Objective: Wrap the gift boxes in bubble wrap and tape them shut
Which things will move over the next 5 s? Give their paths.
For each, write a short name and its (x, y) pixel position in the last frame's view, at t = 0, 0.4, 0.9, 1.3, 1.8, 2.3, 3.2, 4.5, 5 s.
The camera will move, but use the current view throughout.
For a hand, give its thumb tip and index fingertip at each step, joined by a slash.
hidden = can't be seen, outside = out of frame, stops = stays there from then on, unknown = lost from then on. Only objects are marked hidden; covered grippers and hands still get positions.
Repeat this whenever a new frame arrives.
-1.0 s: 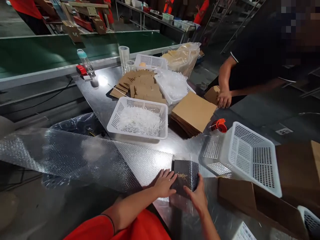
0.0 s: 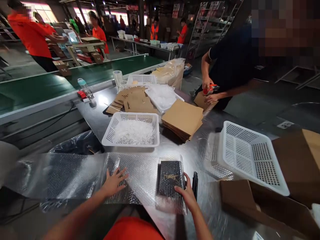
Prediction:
long bubble wrap strip: (95, 177) (96, 178) (100, 177) (98, 176) (93, 177) (93, 179) (95, 178) (91, 177) (88, 176)
black utility knife: (195, 185) (195, 185) (195, 185) (196, 187) (193, 188) (170, 194) (144, 183) (137, 168) (162, 202)
left hand: (123, 186)/(130, 175) (131, 178)/(133, 170) (167, 191)/(172, 180) (167, 190)/(171, 179) (165, 188)/(169, 176) (132, 178)/(138, 163) (129, 175)/(137, 159) (136, 159)/(145, 158) (135, 159)/(143, 161)
right hand: (177, 185)/(183, 174) (181, 185)/(182, 175) (181, 185)/(182, 177) (196, 191)/(197, 194) (190, 188)/(190, 190) (162, 195)/(166, 194) (139, 180)/(140, 184) (136, 170)/(137, 168) unknown

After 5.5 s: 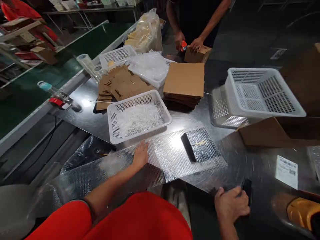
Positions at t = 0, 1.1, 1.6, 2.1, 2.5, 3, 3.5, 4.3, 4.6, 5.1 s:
black gift box with gold logo: (199, 145) (199, 145) (199, 145) (199, 145) (199, 145) (199, 144) (197, 147) (184, 153) (182, 154) (187, 153)
long bubble wrap strip: (107, 175) (104, 181) (105, 181) (85, 188) (94, 185) stops
short bubble wrap piece: (186, 153) (187, 151) (187, 150) (182, 151) (182, 151) (198, 148) (197, 149) (183, 153) (181, 153) (185, 152)
black utility knife: (246, 191) (262, 198) stops
yellow tape dispenser: (299, 212) (299, 212) (299, 212) (299, 212) (299, 212) (299, 212) (299, 212) (299, 212) (311, 215) (245, 200)
left hand: (145, 152)/(148, 142) (128, 167)/(124, 155) (133, 152)/(134, 150) (126, 156)/(127, 155) (167, 153)/(166, 157) (195, 146)/(197, 149) (210, 148)/(206, 146) (182, 164)/(187, 159) (179, 172)/(186, 163) (184, 178)/(190, 164)
right hand: (221, 188)/(238, 184) (174, 169)/(169, 169) (173, 171)/(169, 171) (173, 169)/(170, 169) (180, 171)/(177, 167) (204, 152)/(197, 149) unknown

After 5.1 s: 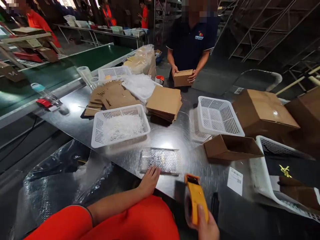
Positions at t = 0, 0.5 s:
yellow tape dispenser: (196, 200) (165, 162)
left hand: (154, 183)/(162, 170) (156, 172)/(159, 159)
right hand: (193, 192)/(188, 196) (166, 161)/(166, 168)

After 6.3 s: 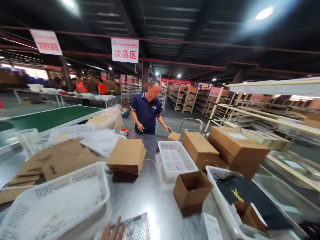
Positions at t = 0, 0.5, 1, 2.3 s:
black gift box with gold logo: hidden outside (126, 229) (128, 214)
short bubble wrap piece: hidden outside (125, 232) (128, 214)

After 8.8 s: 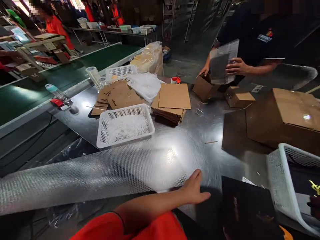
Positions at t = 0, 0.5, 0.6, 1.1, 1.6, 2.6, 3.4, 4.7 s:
long bubble wrap strip: (95, 175) (94, 180) (93, 181) (104, 176) (101, 173) (100, 174) (101, 174) (90, 177)
black gift box with gold logo: hidden (184, 163) (185, 162) (202, 162) (173, 158) (165, 159) (163, 160) (174, 159)
left hand: (207, 196)/(201, 171) (186, 202)/(189, 201) (182, 203)/(186, 203) (149, 179)/(150, 164) (145, 171)/(150, 158) (143, 169)/(148, 158) (159, 161)/(156, 159) unknown

